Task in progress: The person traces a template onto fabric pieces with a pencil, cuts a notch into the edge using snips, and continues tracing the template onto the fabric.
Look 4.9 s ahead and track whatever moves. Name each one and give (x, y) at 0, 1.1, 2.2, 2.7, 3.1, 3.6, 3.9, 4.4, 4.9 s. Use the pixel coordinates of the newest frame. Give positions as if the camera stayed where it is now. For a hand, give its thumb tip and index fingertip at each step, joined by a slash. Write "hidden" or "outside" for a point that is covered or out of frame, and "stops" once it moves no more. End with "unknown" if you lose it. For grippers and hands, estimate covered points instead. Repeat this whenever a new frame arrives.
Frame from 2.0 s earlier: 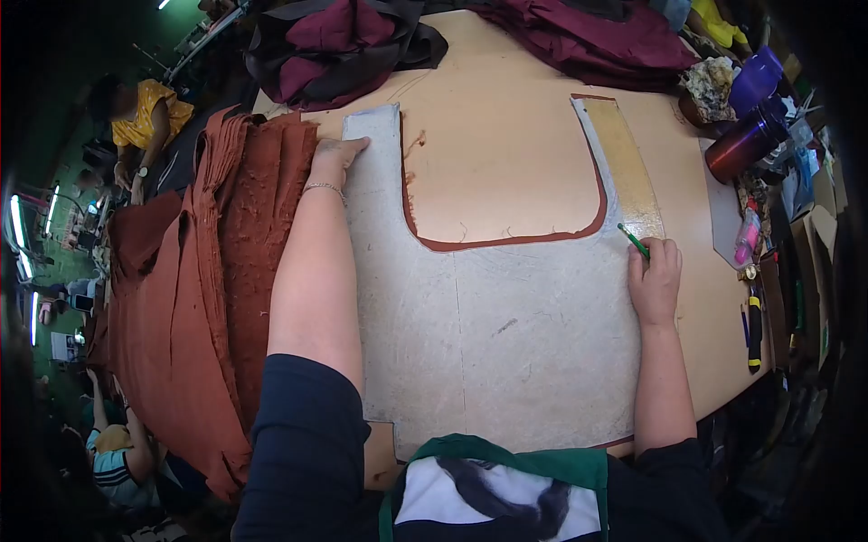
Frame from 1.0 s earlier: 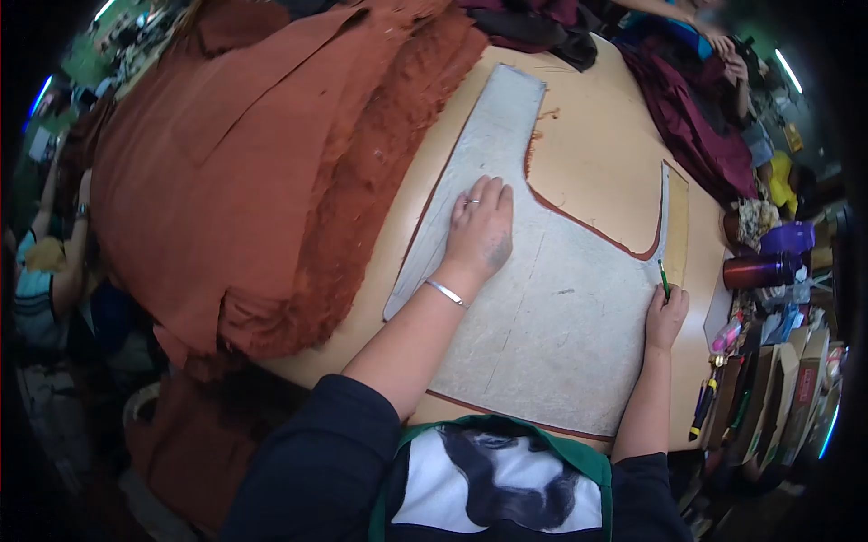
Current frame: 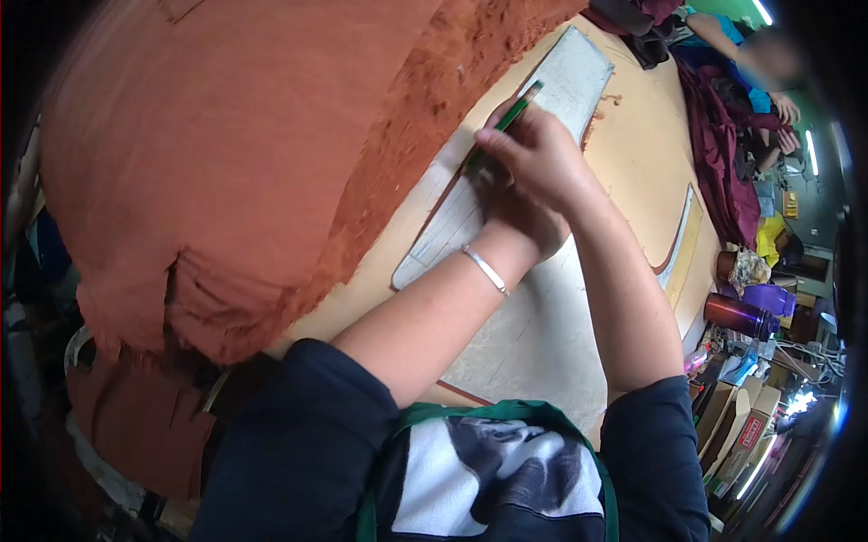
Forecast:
green pencil: (503, 125) (540, 95) (568, 57) (548, 92) (459, 165) (583, 38) (610, 46) (461, 156) (530, 89)
right hand: (476, 134)/(484, 133) (511, 106)/(516, 108) (548, 57)/(549, 62) (528, 87)/(528, 93) (431, 189)/(446, 184) (564, 35)/(567, 40) (601, 31)/(596, 39) (434, 174)/(452, 172) (502, 100)/(509, 98)

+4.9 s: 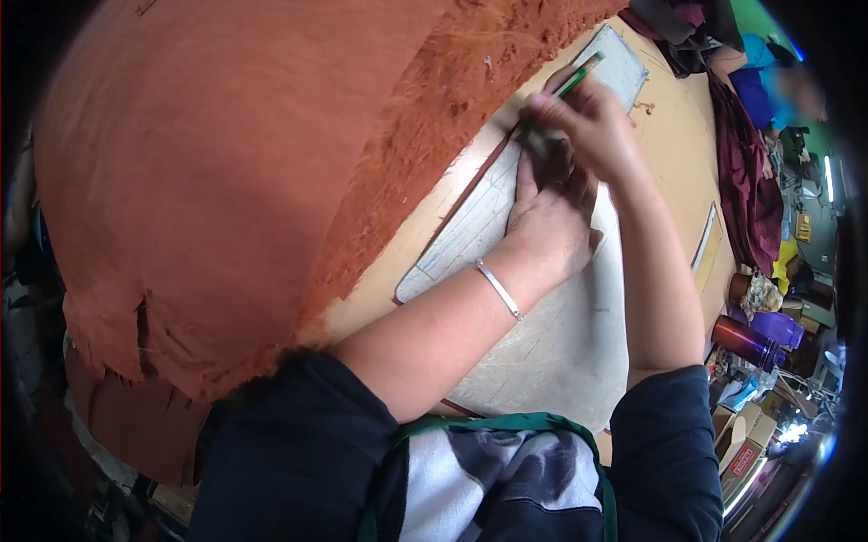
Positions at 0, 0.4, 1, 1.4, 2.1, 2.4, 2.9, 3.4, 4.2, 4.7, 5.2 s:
green pencil: (563, 91) (652, 51) (671, 103) (661, 46) (659, 39) (690, 90) (676, 99) (663, 161) (661, 152) (686, 271) (686, 254)
left hand: (596, 227)/(587, 163) (599, 232)/(592, 169) (632, 84)/(630, 72) (632, 86)/(633, 68) (631, 86)/(634, 67) (632, 86)/(635, 69) (632, 86)/(637, 70) (634, 88)/(638, 72) (634, 88)/(638, 72) (632, 85)/(631, 67) (632, 87)/(631, 68)
right hand: (531, 100)/(539, 98) (644, 34)/(637, 42) (680, 92)/(666, 88) (655, 32)/(648, 38) (644, 27)/(644, 35) (685, 73)/(681, 79) (665, 85)/(666, 92) (650, 149)/(645, 151) (644, 139)/(650, 147) (677, 260)/(673, 263) (674, 249)/(673, 253)

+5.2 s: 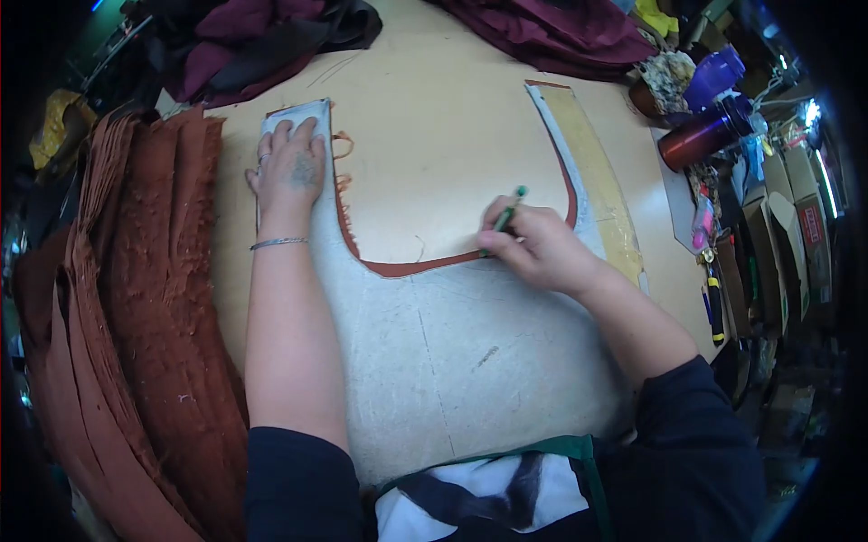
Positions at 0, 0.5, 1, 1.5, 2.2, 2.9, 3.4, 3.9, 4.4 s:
green pencil: (505, 220) (334, 139) (350, 201) (449, 249) (446, 254) (449, 261) (337, 149) (345, 133) (350, 156)
left hand: (318, 141)/(307, 123) (304, 154)/(310, 124) (302, 154)/(308, 124) (264, 125)/(253, 152) (279, 131)/(262, 129) (332, 209)/(320, 163) (319, 209)/(308, 178) unknown
right hand: (480, 240)/(491, 235) (315, 155)/(330, 154) (328, 224)/(343, 214) (415, 265)/(426, 261) (415, 269)/(428, 261) (413, 279)/(424, 266) (319, 176)/(333, 168) (324, 164)/(333, 157) (327, 183)/(337, 176)

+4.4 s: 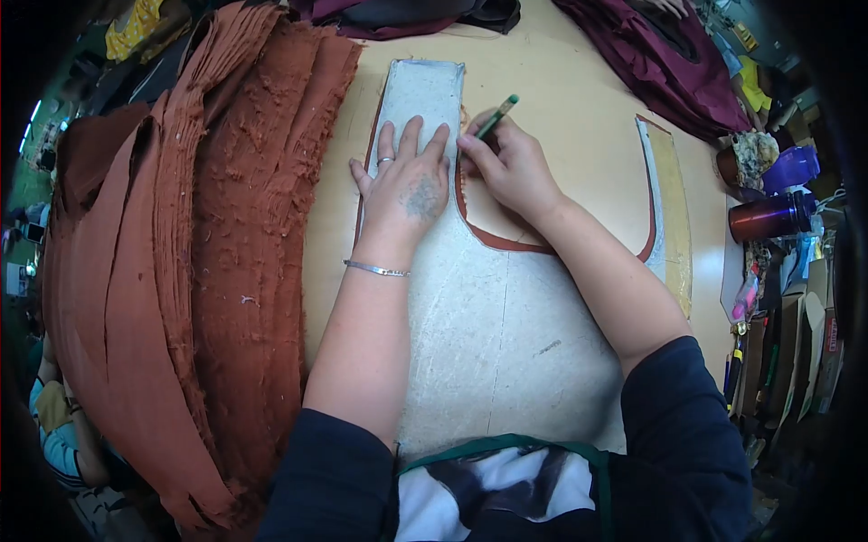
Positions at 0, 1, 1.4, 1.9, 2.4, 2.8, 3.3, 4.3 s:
green pencil: (488, 126) (522, 217) (534, 217) (628, 238) (621, 238) (612, 214) (498, 192) (674, 177)
left hand: (440, 162)/(439, 128) (493, 293)/(485, 265) (501, 311)/(488, 263) (504, 312)/(487, 264) (534, 331)/(544, 286) stops
right hand: (461, 142)/(469, 139) (498, 228)/(501, 223) (512, 231)/(518, 228) (602, 250)/(606, 244) (601, 252)/(607, 244) (590, 234)/(594, 230) (484, 224)/(499, 214) (664, 185)/(662, 184)

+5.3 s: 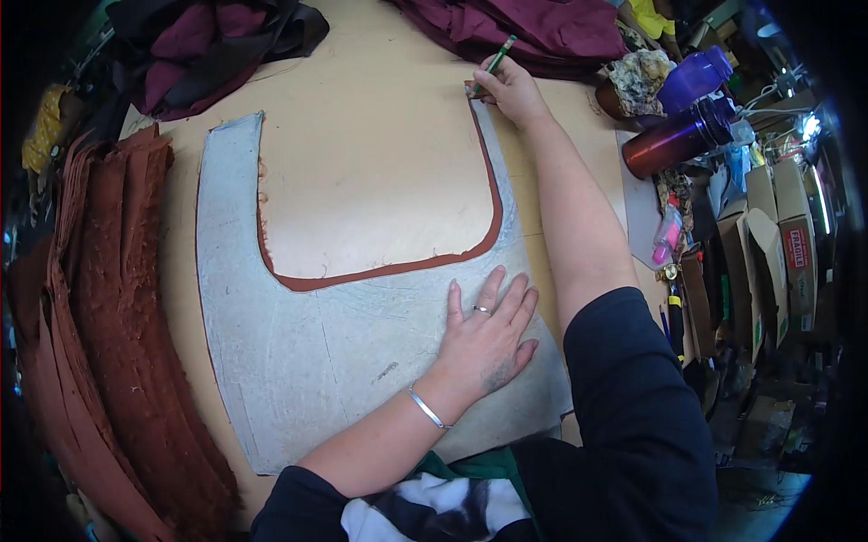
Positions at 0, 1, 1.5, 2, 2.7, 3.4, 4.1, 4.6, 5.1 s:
green pencil: (494, 65) (564, 138) (561, 141) (584, 138) (557, 143) (553, 148) (571, 145) (518, 162) (529, 85)
grey U-shaped template with yellow taped strip: (374, 371) (374, 371) (423, 360) (425, 351) (391, 355) stops
left hand: (531, 342)/(531, 291) (522, 301)/(516, 256) (488, 191)/(480, 153) (485, 192)/(487, 162) (543, 298)/(552, 267) (503, 184)/(479, 141) (563, 268)/(562, 224) stops
right hand: (473, 72)/(475, 72) (560, 148)/(558, 148) (548, 151)/(547, 150) (561, 147)/(559, 140) (539, 158)/(545, 154) (541, 162)/(543, 156) (565, 135)/(544, 142) (498, 183)/(501, 182) (505, 87)/(504, 88)

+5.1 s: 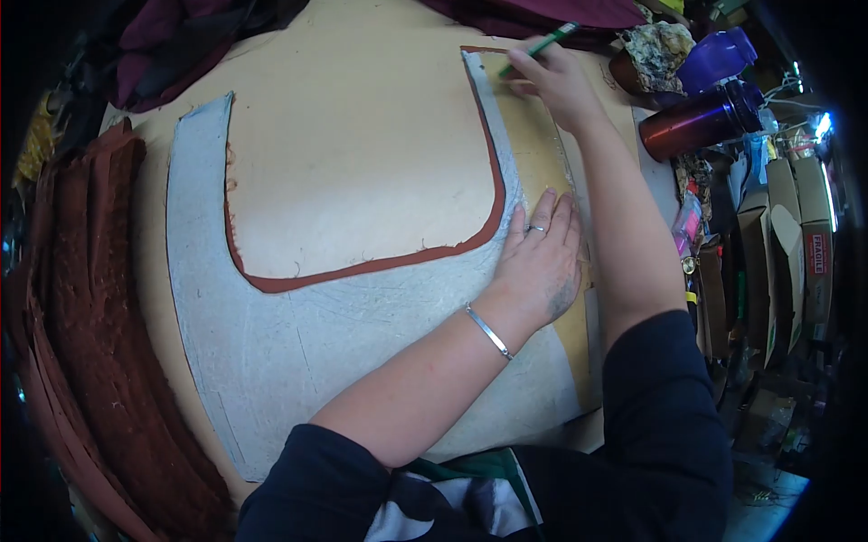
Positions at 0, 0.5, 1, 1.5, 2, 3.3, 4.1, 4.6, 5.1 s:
green pencil: (537, 49) (521, 165) (515, 37) (516, 169) (500, 22) (626, 96) (621, 292) (616, 327) (621, 325)
grey U-shaped template with yellow taped strip: (374, 355) (374, 355) (374, 355) (374, 355) (374, 355) (374, 355) (361, 352) (391, 381) (397, 390)
left hand: (574, 260)/(572, 211) (571, 260)/(564, 220) (573, 260)/(571, 209) (570, 261)/(565, 217) (569, 258)/(568, 213) (505, 102)/(482, 68) (206, 389)/(192, 385) (265, 444)/(220, 407) (269, 468)/(237, 430)
right hand: (508, 51)/(507, 52) (496, 191)/(502, 189) (495, 39)/(495, 42) (491, 194)/(497, 196) (483, 15)/(487, 25) (623, 78)/(607, 80) (595, 309)/(603, 304) (595, 346)/(612, 328) (598, 343)/(611, 329)

